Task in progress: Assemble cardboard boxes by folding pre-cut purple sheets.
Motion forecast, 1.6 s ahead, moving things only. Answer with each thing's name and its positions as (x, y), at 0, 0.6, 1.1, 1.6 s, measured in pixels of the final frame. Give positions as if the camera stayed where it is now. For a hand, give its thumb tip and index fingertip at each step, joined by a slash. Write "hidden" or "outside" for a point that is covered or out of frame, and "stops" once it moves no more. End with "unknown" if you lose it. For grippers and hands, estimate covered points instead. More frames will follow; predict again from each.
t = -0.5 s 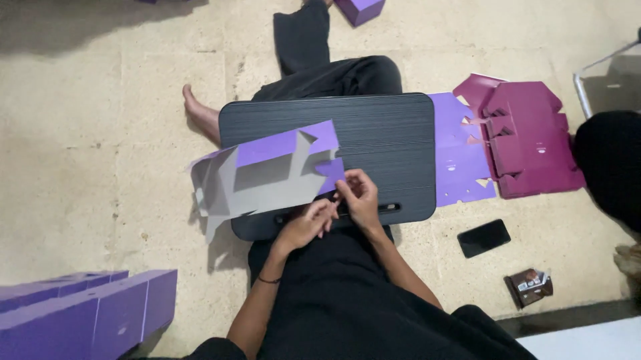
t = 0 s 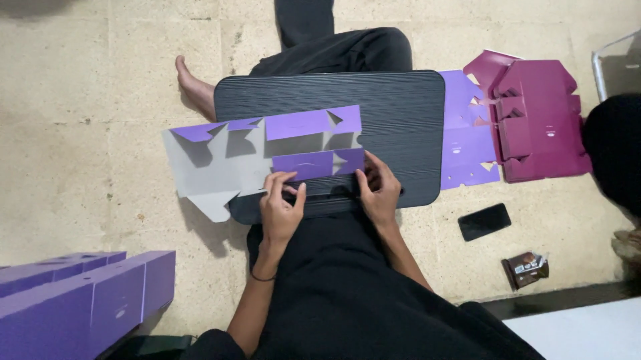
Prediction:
purple pre-cut cardboard box sheet: (264, 162) (261, 159) (273, 174) (278, 171)
left hand: (300, 188)/(295, 176) (281, 187)/(259, 172) (301, 192)/(287, 200) (315, 197)/(307, 199)
right hand: (360, 170)/(366, 153) (347, 179)/(345, 171) (349, 204)/(349, 208) (353, 195)/(359, 197)

